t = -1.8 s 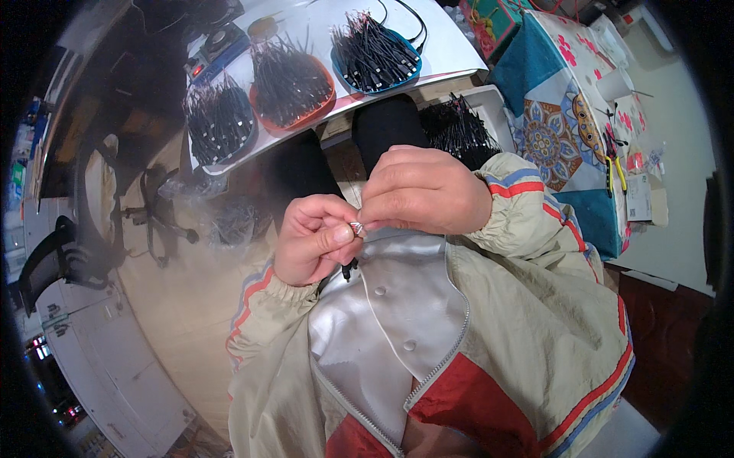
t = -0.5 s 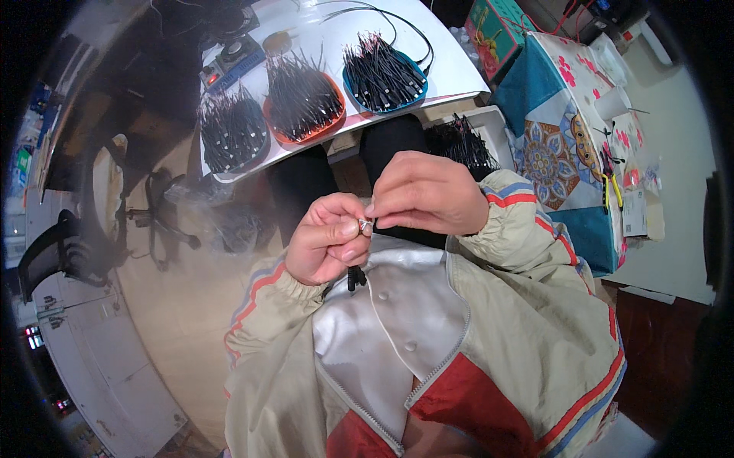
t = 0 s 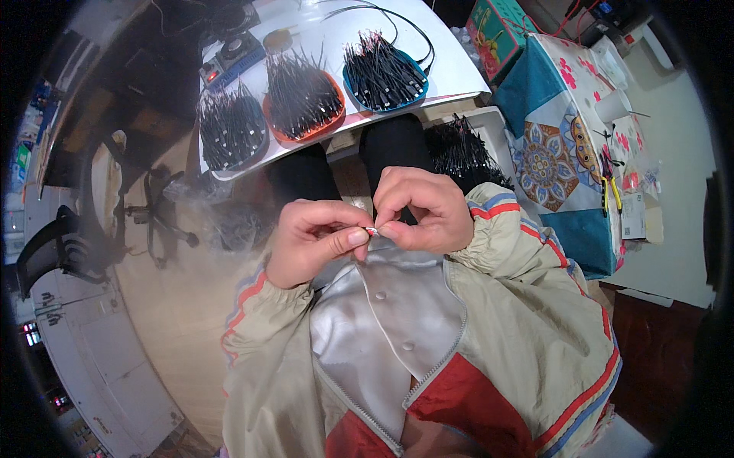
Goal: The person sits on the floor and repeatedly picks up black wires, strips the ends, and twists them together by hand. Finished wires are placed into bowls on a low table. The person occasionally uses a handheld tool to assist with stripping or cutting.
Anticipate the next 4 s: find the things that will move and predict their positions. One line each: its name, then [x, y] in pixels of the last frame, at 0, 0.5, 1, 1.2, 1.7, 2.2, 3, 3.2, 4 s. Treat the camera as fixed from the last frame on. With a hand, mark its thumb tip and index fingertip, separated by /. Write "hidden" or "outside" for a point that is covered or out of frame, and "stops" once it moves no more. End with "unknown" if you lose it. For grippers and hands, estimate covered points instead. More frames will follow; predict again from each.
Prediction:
bundle of black cables: [367, 232] [348, 204] hidden hidden hidden hidden hidden hidden [238, 50]
left hand: [360, 235]/[370, 228] [345, 205]/[350, 198] [263, 39]/[265, 37] [269, 42]/[269, 41] [273, 44]/[273, 43] [266, 39]/[265, 38] [218, 62]/[214, 60] [219, 61]/[215, 59] [228, 54]/[226, 47]
right hand: [379, 237]/[379, 224] [362, 216]/[359, 195] [350, 190]/[340, 181] [349, 196]/[338, 186] [351, 197]/[339, 186] [351, 198]/[343, 188] [348, 197]/[342, 189] [349, 200]/[342, 190] [357, 176]/[348, 173]

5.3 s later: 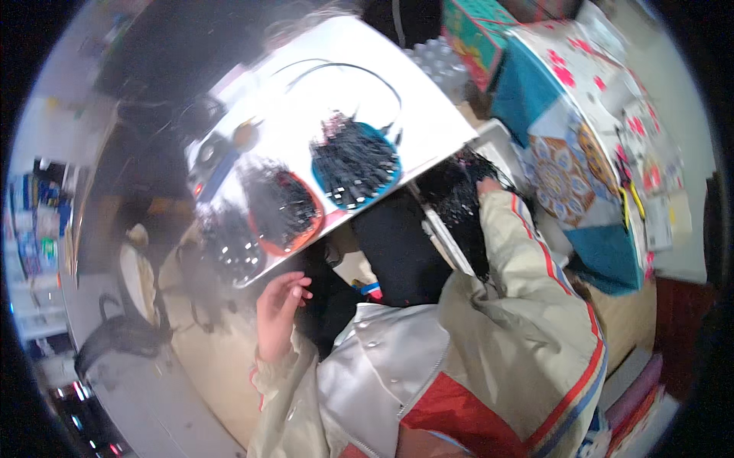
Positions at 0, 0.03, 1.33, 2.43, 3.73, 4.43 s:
left hand: [299, 288]/[301, 277] [292, 286]/[294, 275] [273, 348]/[291, 323] [328, 267]/[338, 267] [307, 389]/[322, 391] [374, 236]/[369, 233]
right hand: [476, 182]/[483, 183] [477, 181]/[485, 180] [410, 351]/[392, 343] [336, 328]/[335, 316] [352, 268]/[360, 265] [396, 228]/[389, 240]

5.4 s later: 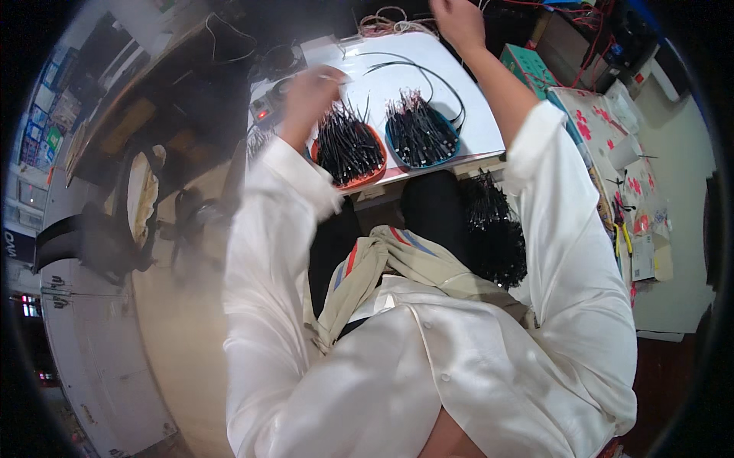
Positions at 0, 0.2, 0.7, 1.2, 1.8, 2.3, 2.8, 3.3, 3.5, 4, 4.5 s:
bunch of short black cables: hidden hidden hidden [276, 154] [319, 193] [313, 188] [360, 170] [385, 188] [388, 197] [390, 207] [399, 215]
short black cable: hidden hidden hidden hidden [363, 119] [346, 106] [374, 220] [387, 206] hidden hidden hidden
left hand: [336, 86]/[340, 85] [262, 106]/[258, 105] [285, 153]/[275, 155] [259, 138]/[261, 140] [311, 175]/[319, 176] [309, 176]/[314, 174] [360, 173]/[359, 166] [387, 187]/[385, 179] [391, 191]/[388, 187] [386, 204]/[381, 204] [398, 212]/[395, 211]
right hand: [437, 0]/[437, 4] [363, 64]/[362, 67] [367, 151]/[370, 154] [349, 153]/[360, 150] [354, 139]/[364, 137] [355, 132]/[361, 132] [381, 219]/[386, 216] [399, 181]/[398, 174] [397, 181]/[395, 177] [403, 188]/[396, 188] [403, 197]/[402, 194]

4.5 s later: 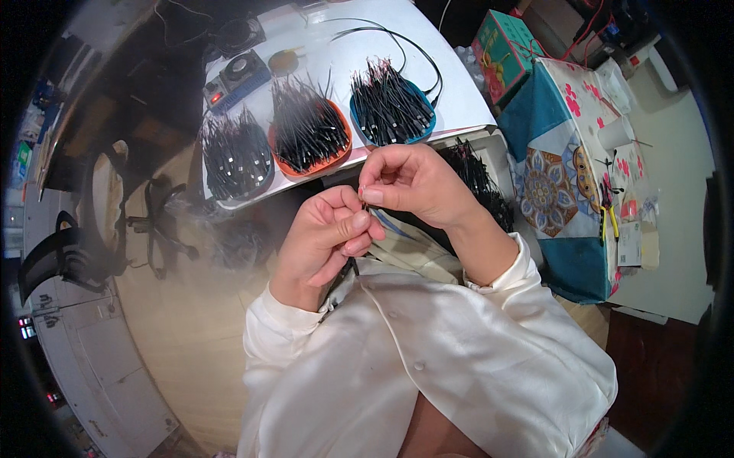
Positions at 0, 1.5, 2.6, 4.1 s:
bunch of short black cables: [364, 213] [365, 200] [331, 174] [363, 178]
short black cable: hidden hidden [385, 111] [373, 175]
left hand: [362, 212]/[359, 209] [363, 203]/[378, 199] [327, 173]/[342, 171] [361, 182]/[373, 181]
right hand: [368, 192]/[367, 187] [376, 173]/[373, 174] [385, 113]/[396, 113] [381, 187]/[386, 181]

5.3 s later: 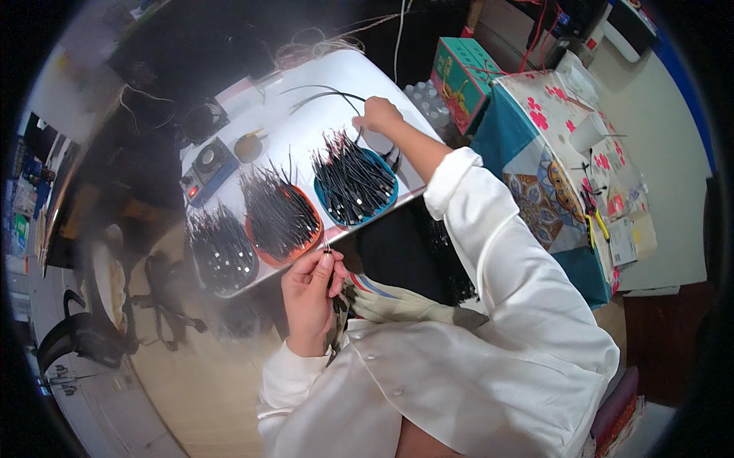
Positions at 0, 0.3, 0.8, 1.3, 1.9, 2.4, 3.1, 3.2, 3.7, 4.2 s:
bunch of short black cables: [327, 254] [301, 252] [268, 284] [290, 322] [318, 302] [324, 303] [336, 299] [339, 299] [352, 305] [355, 305]
long black cable: [357, 111] [340, 82] [326, 327] [312, 296] [329, 291] [332, 298] hidden hidden hidden hidden
left hand: [325, 256]/[338, 255] [297, 249]/[311, 246] [233, 245]/[249, 243] [284, 327]/[300, 321] [319, 307]/[328, 293] [325, 307]/[324, 292] [330, 304]/[345, 295] [335, 305]/[351, 297] [348, 309]/[360, 304] [352, 308]/[366, 304]
right hand: [360, 118]/[372, 115] [340, 97]/[351, 94] [346, 330]/[351, 320] [340, 268]/[329, 261] [346, 283]/[344, 275] [350, 283]/[348, 276] [353, 284]/[350, 268] [355, 285]/[353, 272] [358, 289]/[353, 283] [361, 285]/[357, 285]

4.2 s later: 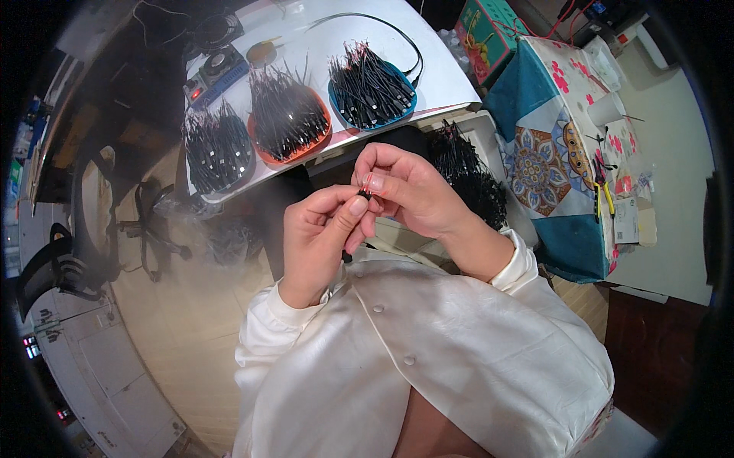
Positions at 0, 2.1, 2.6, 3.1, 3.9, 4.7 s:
bunch of short black cables: [362, 199] [357, 231] [348, 240] [351, 235] [357, 243] [350, 237]
left hand: [360, 200]/[376, 199] [357, 234]/[364, 242] [359, 240]/[364, 235] [356, 238]/[362, 224] [359, 247]/[364, 246] [337, 234]/[349, 230]
right hand: [372, 177]/[367, 180] [382, 233]/[373, 215] [389, 228]/[388, 218] [393, 225]/[386, 207] [384, 237]/[377, 219] [377, 222]/[369, 194]

